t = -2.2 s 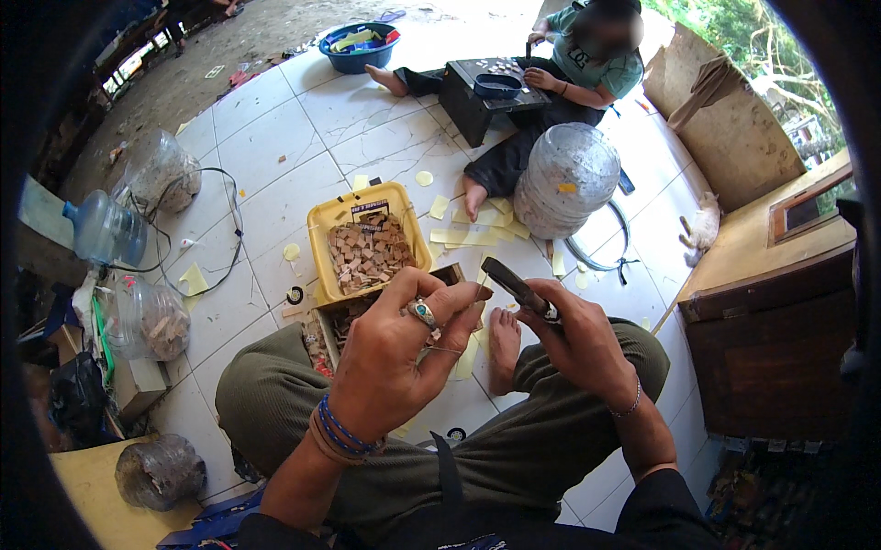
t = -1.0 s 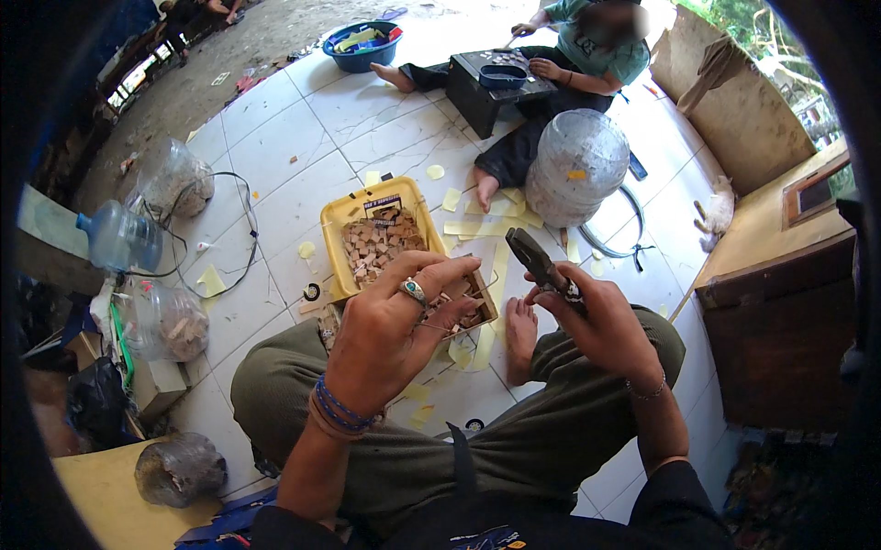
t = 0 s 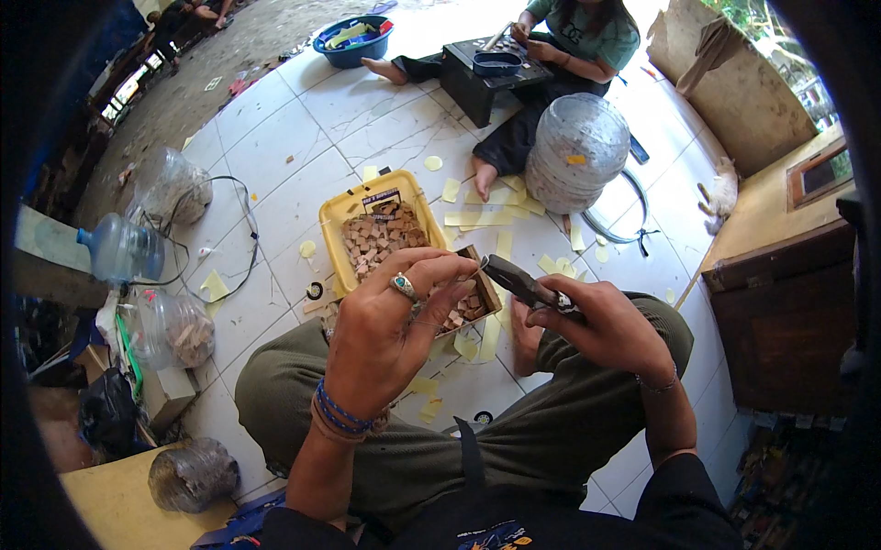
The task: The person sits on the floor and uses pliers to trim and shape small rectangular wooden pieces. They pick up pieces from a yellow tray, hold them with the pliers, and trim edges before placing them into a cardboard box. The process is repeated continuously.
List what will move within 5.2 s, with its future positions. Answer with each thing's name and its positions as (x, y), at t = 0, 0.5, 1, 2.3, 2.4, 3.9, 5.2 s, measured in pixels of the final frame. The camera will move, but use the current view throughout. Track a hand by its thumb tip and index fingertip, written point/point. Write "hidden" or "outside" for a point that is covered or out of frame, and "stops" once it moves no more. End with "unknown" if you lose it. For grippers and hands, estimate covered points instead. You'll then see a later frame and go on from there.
pliers with worn white handles: (531, 290) (533, 285) (533, 286) (551, 274) (554, 271) (533, 276) (536, 276)
small wooden piece with wire: (474, 271) (472, 276) (473, 279) (467, 304) (469, 311) hidden hidden
left hand: (456, 291)/(465, 264) (459, 295)/(464, 266) (464, 297)/(469, 273) (474, 314)/(469, 293) (473, 320)/(464, 302) (481, 292)/(466, 254) (477, 288)/(462, 249)
right hand: (540, 320)/(533, 294) (537, 319)/(533, 300) (539, 321)/(536, 297) (542, 301)/(531, 281) (545, 297)/(532, 277) (532, 301)/(526, 265) (537, 301)/(530, 261)

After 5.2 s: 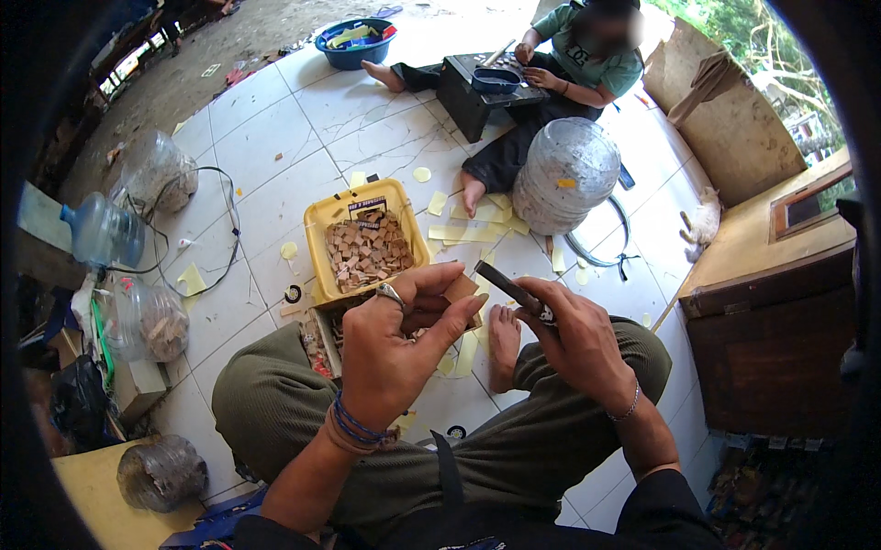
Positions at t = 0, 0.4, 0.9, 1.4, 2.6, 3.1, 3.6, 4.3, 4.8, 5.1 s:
pliers with worn white handles: (524, 297) (522, 297) (527, 338) (556, 309) (521, 342) (520, 357) (523, 322) (523, 318) (520, 324) (517, 368)
small wooden piece with wire: (461, 289) (462, 288) (474, 325) (436, 309) (475, 329) (473, 348) (463, 332) (460, 332) (466, 322) (449, 332)
left hand: (470, 307)/(456, 267) (471, 307)/(461, 266) (458, 322)/(462, 297) (436, 334)/(442, 297) (459, 352)/(470, 315) (459, 363)/(477, 330) (448, 352)/(469, 323) (460, 345)/(474, 305) (466, 326)/(468, 300) (464, 339)/(458, 311)
right hand: (523, 321)/(520, 282) (520, 320)/(516, 281) (523, 386)/(505, 354) (540, 330)/(535, 301) (511, 363)/(504, 324) (512, 390)/(505, 360) (518, 347)/(516, 313) (526, 342)/(523, 308) (524, 345)/(519, 305) (520, 386)/(501, 383)

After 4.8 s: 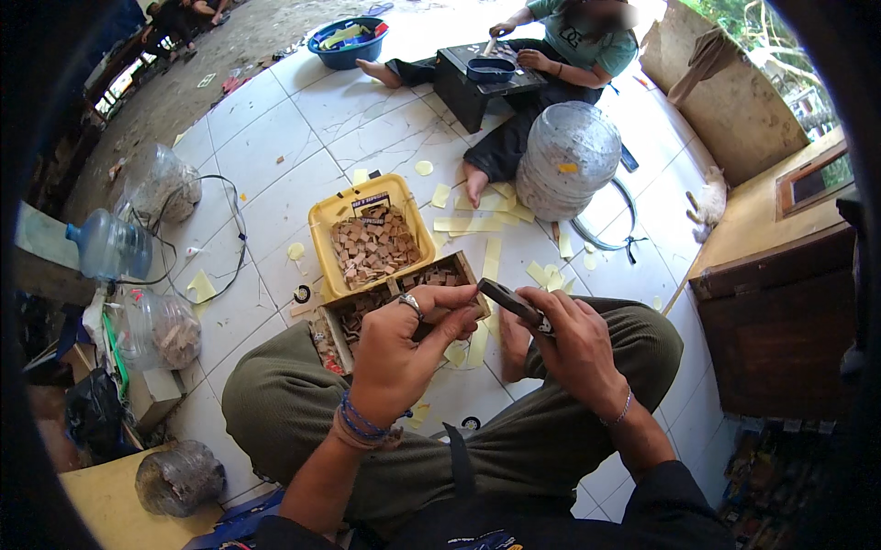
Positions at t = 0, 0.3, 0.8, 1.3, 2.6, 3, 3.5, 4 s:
pliers with worn white handles: (526, 311) (524, 355) (572, 286) (578, 292) (597, 286) (591, 266) (582, 253) (581, 276)
small wooden piece with wire: (469, 311) (453, 322) hidden hidden hidden hidden hidden hidden
left hand: (470, 315)/(471, 289) (468, 328)/(461, 300) (449, 320)/(450, 309) (440, 316)/(436, 302) (357, 264)/(349, 262) (355, 267)/(356, 262) (374, 243)/(363, 236) (362, 236)/(359, 233)
right hand: (531, 332)/(524, 291) (527, 373)/(508, 371) (567, 292)/(547, 279) (587, 272)/(546, 276) (624, 259)/(583, 250) (608, 250)/(570, 248) (601, 244)/(563, 242) (597, 259)/(560, 264)

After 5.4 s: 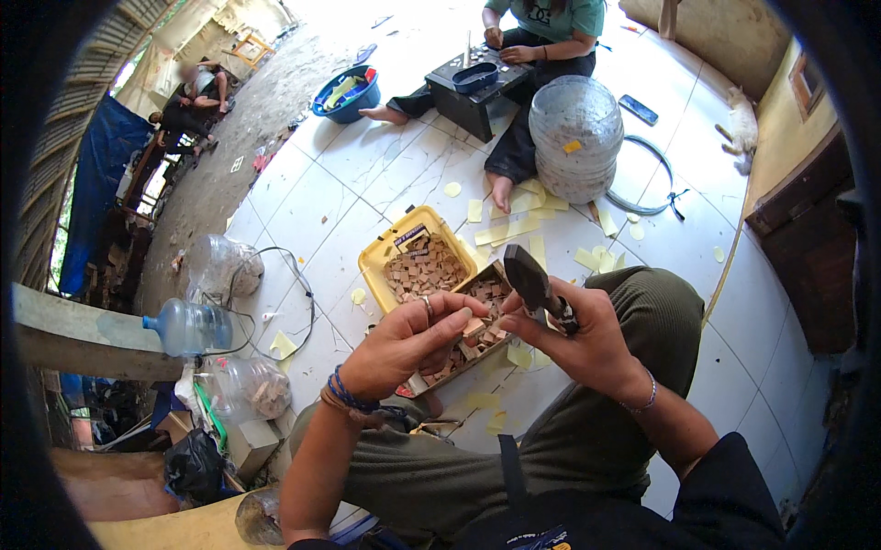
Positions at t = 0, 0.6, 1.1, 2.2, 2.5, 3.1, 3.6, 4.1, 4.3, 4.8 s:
pliers with worn white handles: (542, 296) (546, 285) (531, 320) (537, 335) (533, 343) (537, 327) (546, 305) (532, 309) stops
small wooden piece with wire: (472, 327) (460, 342) (459, 362) (461, 369) (452, 367) (466, 373) hidden hidden hidden hidden
left hand: (466, 315)/(483, 313) (445, 336)/(464, 321) (437, 357)/(471, 337) (444, 366)/(468, 350) (454, 377)/(456, 363) (464, 382)/(474, 366) (459, 333)/(428, 287) (464, 331)/(456, 303) (466, 333)/(462, 305) (475, 333)/(464, 302)
right hand: (506, 330)/(510, 305) (519, 320)/(512, 284) (512, 340)/(497, 305) (513, 355)/(506, 319) (529, 363)/(520, 333) (539, 339)/(520, 308) (545, 324)/(534, 292) (537, 328)/(523, 296) (531, 333)/(514, 297) (541, 329)/(521, 294)

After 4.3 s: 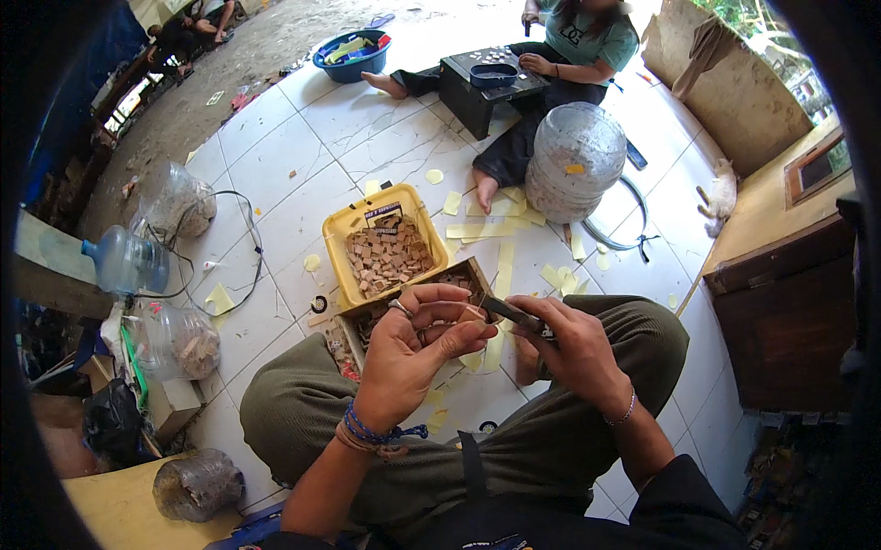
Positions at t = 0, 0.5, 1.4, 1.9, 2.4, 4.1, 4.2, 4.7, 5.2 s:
pliers with worn white handles: (523, 319) (524, 314) (526, 313) (526, 346) (534, 309) (513, 367) (515, 369) (576, 286) (558, 306)
small wooden piece with wire: (472, 315) (466, 309) (474, 313) (473, 336) (461, 331) (446, 330) (446, 333) hidden hidden
left hand: (473, 326)/(465, 296) (478, 327)/(466, 293) (474, 323)/(477, 291) (473, 352)/(478, 324) (456, 349)/(467, 313) (458, 340)/(456, 306) (458, 343)/(456, 307) (463, 319)/(449, 265) (416, 420)/(417, 397)
right hand: (520, 337)/(513, 298) (526, 334)/(518, 296) (531, 333)/(522, 293) (526, 377)/(520, 353) (526, 333)/(524, 302) (507, 384)/(501, 382) (509, 384)/(502, 386) (569, 290)/(549, 282) (568, 271)/(534, 280)

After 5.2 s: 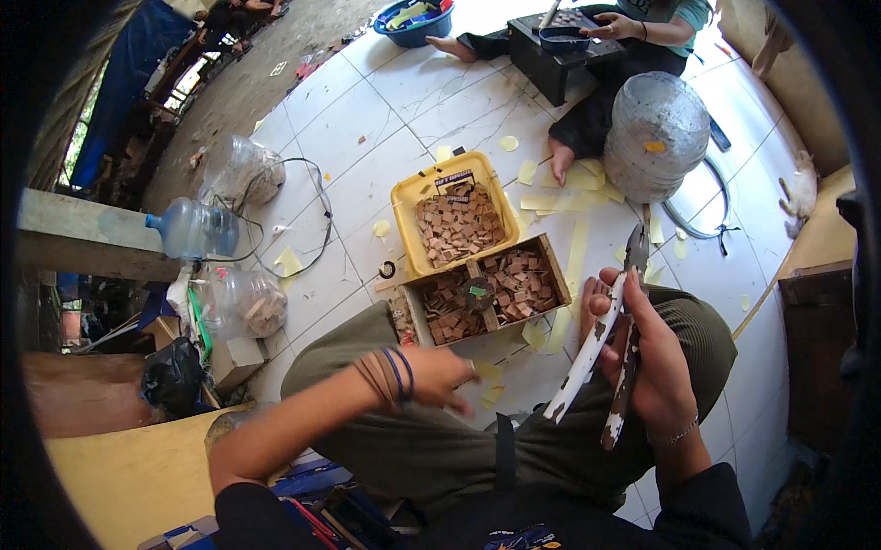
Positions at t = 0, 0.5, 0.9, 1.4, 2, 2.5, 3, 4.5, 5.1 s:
pliers with worn white handles: (621, 308) (629, 309) (625, 306) (602, 297) (570, 333) (504, 416) (466, 419) (566, 287) (556, 278)
divided brown box of wooden pieces: (483, 291) (483, 291) (483, 291) (483, 291) (483, 291) (483, 291) (483, 291) (529, 256) (529, 263)
handful of small wooden pieces: hidden hidden hidden hidden (382, 271) (347, 302) (330, 314) (422, 390) (459, 384)
left hand: (464, 401)/(470, 377) (440, 250)/(442, 249) (444, 255)/(447, 250) (433, 241)/(430, 229) (390, 266)/(390, 250) (328, 291)/(325, 285) (309, 304)/(311, 299) (416, 381)/(414, 356) (453, 375)/(455, 354)
right hand: (636, 271)/(600, 275) (646, 283)/(613, 287) (644, 281)/(608, 282) (617, 257)/(591, 258) (563, 304)/(548, 296) (494, 390)/(478, 385) (453, 408)/(441, 397) (561, 295)/(563, 277) (552, 294)/(559, 273)

